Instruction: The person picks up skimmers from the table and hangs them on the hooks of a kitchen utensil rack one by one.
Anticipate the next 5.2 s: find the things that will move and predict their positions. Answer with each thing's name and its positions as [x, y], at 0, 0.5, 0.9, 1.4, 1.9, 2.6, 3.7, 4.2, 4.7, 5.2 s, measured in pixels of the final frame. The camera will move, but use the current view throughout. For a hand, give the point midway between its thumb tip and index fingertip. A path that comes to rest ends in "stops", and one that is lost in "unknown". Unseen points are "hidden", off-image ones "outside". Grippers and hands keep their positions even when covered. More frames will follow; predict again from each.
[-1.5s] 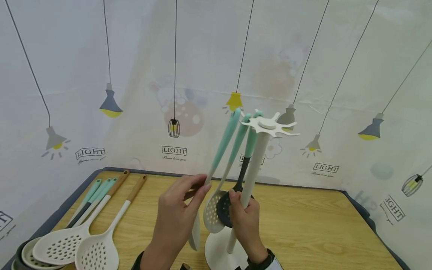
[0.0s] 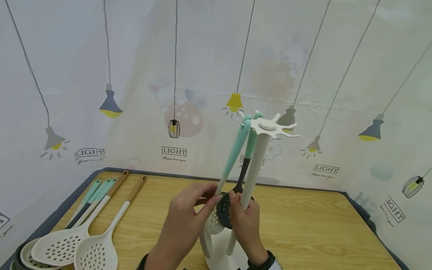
white skimmer with wooden handle: [116, 219] [116, 219] [116, 219] [116, 219] [115, 219] [116, 219] [120, 217] [125, 211] [134, 201] [140, 193]
left hand: [221, 190] [221, 196] [205, 196] [159, 184] [138, 196] [135, 205] [133, 208] [139, 202] [145, 196] [148, 189]

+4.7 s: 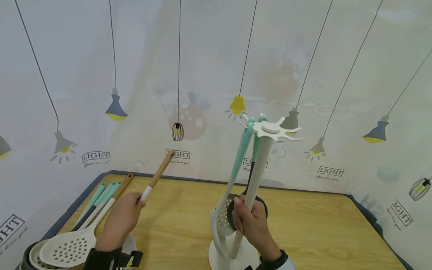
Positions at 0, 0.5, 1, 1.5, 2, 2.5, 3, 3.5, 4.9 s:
white skimmer with wooden handle: [139, 202] [145, 195] [151, 190] [158, 187] [168, 186] [187, 184] [200, 186] [203, 188] [215, 190]
left hand: [149, 198] [152, 191] [160, 184] [167, 181] [177, 183] [194, 180] [206, 182] [208, 184] [202, 197]

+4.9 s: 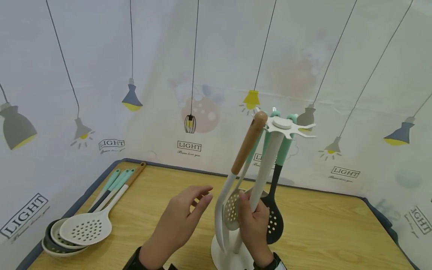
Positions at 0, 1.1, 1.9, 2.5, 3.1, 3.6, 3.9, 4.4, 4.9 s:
white skimmer with wooden handle: [113, 202] [113, 202] [113, 203] [114, 204] [117, 202] [125, 201] [130, 199] [137, 194] [149, 189]
left hand: [213, 190] [146, 188] [124, 197] [126, 198] [126, 197] [131, 195] [137, 195] [144, 189] [153, 185]

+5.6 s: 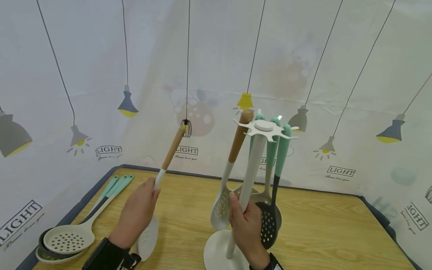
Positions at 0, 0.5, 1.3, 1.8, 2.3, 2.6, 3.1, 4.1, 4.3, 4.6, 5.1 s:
white skimmer with wooden handle: [155, 189] [158, 190] [178, 183] [188, 184] [197, 187] [200, 189] [207, 191] [211, 192] stops
left hand: [162, 184] [168, 181] [185, 177] [195, 181] [202, 186] [205, 188] [212, 191] [186, 196] [174, 195] [152, 190] [124, 196]

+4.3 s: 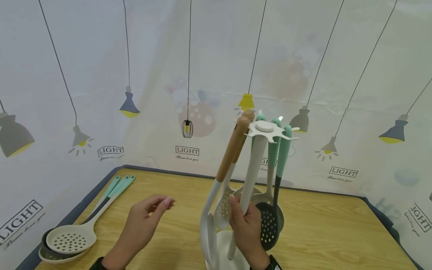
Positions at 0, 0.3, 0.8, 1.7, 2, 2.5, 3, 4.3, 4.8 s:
pale gray skimmer with mint handle: [101, 211] [101, 211] [101, 211] [99, 212] [98, 212] [99, 211] [103, 207] [132, 200] [144, 201]
left hand: [175, 196] [153, 190] [125, 196] [105, 207] [102, 205] [103, 208] [105, 205] [140, 195] [154, 197]

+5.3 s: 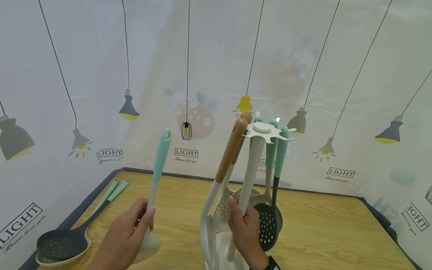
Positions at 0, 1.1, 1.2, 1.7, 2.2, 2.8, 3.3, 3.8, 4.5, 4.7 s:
pale gray skimmer with mint handle: [150, 206] [176, 211] [180, 212] [202, 211] [208, 211] [216, 212] [219, 211] [225, 209] [226, 205] [226, 205]
left hand: [158, 206] [180, 220] [184, 221] [203, 221] [210, 222] [215, 225] [218, 222] [224, 223] [181, 204] [165, 200]
right hand: [231, 203] [231, 203] [231, 203] [231, 203] [230, 202] [230, 202] [230, 203] [231, 206] [235, 211] [238, 208]

